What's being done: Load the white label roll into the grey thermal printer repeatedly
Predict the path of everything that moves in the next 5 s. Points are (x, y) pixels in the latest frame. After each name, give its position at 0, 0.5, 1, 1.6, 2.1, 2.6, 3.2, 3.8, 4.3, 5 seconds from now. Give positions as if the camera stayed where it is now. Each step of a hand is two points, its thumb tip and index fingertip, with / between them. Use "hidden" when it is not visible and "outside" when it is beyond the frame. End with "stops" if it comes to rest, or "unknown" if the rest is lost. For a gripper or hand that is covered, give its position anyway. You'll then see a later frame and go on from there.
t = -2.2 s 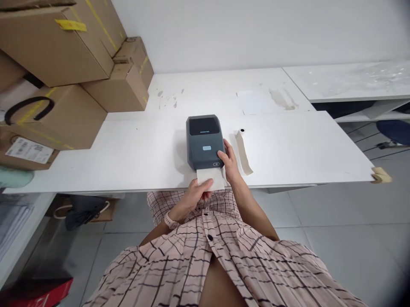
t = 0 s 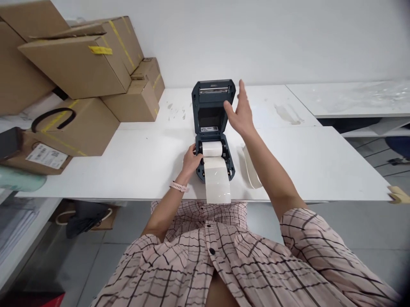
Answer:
grey thermal label printer: (213, 141) (213, 139) (213, 141) (214, 140) (213, 139) (213, 137) (212, 139) (213, 139) (212, 139) (213, 154)
large white label roll: (212, 149) (210, 149) (221, 142) (234, 133) stops
small white label roll with black core: (245, 151) (245, 151) (245, 151) (245, 151) (249, 145) (209, 153) (212, 155) stops
left hand: (202, 155)/(198, 145) (201, 155)/(198, 148) (201, 154)/(197, 148) (201, 155)/(197, 148) (200, 155)/(197, 147) (201, 154)/(197, 147) (204, 154)/(198, 146) (206, 153)/(198, 146) (209, 163)/(200, 155) (199, 162)/(193, 154)
right hand: (226, 103)/(233, 81) (211, 159)/(200, 143) unknown

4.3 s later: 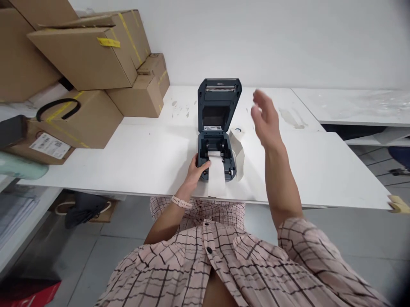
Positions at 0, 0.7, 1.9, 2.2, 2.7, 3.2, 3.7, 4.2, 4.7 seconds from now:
grey thermal label printer: (215, 138) (216, 152) (216, 152) (216, 152) (219, 147) (215, 138) stops
small white label roll with black core: (215, 154) (215, 154) (215, 154) (215, 154) (215, 154) (215, 154) (215, 152) (271, 163) (254, 152)
left hand: (211, 161)/(202, 153) (200, 159)/(195, 152) (217, 189)/(210, 201) (196, 174)/(196, 170) (197, 149)/(191, 131) (209, 135)/(199, 112) (205, 153)/(199, 133) (203, 153)/(200, 136) (202, 154)/(199, 136)
right hand: (250, 111)/(249, 92) (227, 162)/(219, 153) (225, 166)/(219, 159) (216, 167)/(216, 160) (253, 148)/(253, 126) (229, 101)/(241, 81) (211, 152)/(209, 154) (272, 173)/(258, 156) (254, 156)/(252, 149)

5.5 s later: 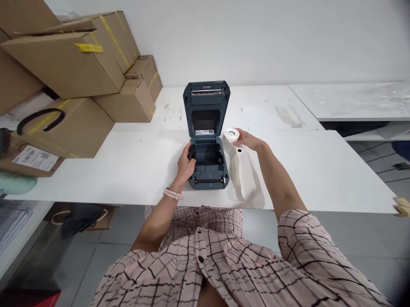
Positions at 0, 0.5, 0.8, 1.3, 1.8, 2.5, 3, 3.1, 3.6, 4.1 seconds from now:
grey thermal label printer: (207, 142) (208, 142) (209, 140) (208, 142) (207, 142) (206, 143) (206, 160) stops
large white label roll: (231, 136) (215, 148) (205, 155) (206, 154) (206, 154) (206, 154) hidden hidden hidden hidden
left hand: (195, 160)/(192, 141) (197, 160)/(192, 140) (196, 160)/(191, 141) (196, 157)/(191, 141) (196, 157)/(191, 141) (203, 180)/(190, 158) (191, 167)/(181, 151) (197, 168)/(187, 154) (198, 175)/(189, 162) unknown

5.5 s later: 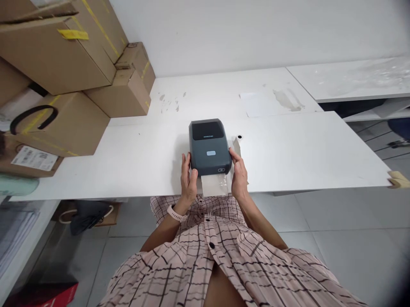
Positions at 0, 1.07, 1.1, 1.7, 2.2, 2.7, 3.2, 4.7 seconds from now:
grey thermal label printer: (209, 148) (208, 128) stops
large white label roll: hidden (205, 143) (205, 143) (219, 129) (233, 111) (229, 118) stops
small white label roll with black core: (239, 139) (239, 139) (239, 139) (239, 139) (239, 139) (239, 139) (218, 134) (207, 148)
left hand: (194, 169)/(189, 153) (199, 149)/(192, 132) (199, 149)/(192, 131) (199, 148)/(190, 132) (197, 149)/(189, 133) (197, 149)/(189, 133) (197, 150)/(189, 132) (202, 145)/(190, 131)
right hand: (236, 162)/(230, 149) (200, 132)/(196, 115) (201, 138)/(194, 121) (227, 143)/(211, 108) (226, 116)/(234, 97) (241, 134)/(239, 123) (218, 142)/(213, 134) (208, 192)/(199, 167)

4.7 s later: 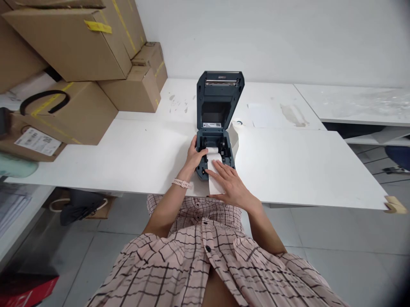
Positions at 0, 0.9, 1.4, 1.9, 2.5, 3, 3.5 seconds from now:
grey thermal label printer: (215, 135) (216, 149) (215, 150) (216, 152) (215, 151) (217, 152) (219, 146)
left hand: (208, 148)/(198, 133) (188, 148)/(187, 144) (208, 155)/(200, 145) (217, 183)/(213, 196) (215, 186)/(208, 196) (206, 171)/(195, 156) (195, 160)/(194, 149)
right hand: (209, 195)/(204, 169) (242, 142)/(225, 137) (230, 160)/(224, 155) (231, 160)/(224, 157) (224, 164)/(220, 158) (224, 170)/(224, 156) (245, 157)/(245, 139)

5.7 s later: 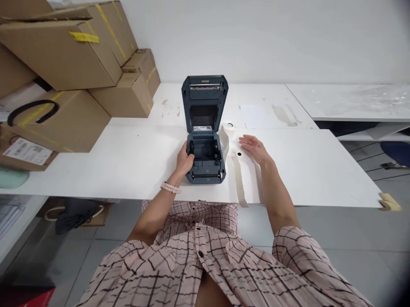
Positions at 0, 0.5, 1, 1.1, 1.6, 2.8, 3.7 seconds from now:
grey thermal label printer: (205, 138) (206, 140) (206, 137) (206, 137) (205, 137) (206, 140) (205, 154)
large white label roll: (229, 129) (214, 140) (201, 150) (201, 150) (205, 150) (205, 150) hidden
left hand: (194, 156)/(191, 138) (195, 156)/(192, 139) (195, 156)/(193, 139) (194, 156)/(192, 139) (195, 155)/(190, 139) (203, 163)/(186, 146) (199, 168)/(183, 154)

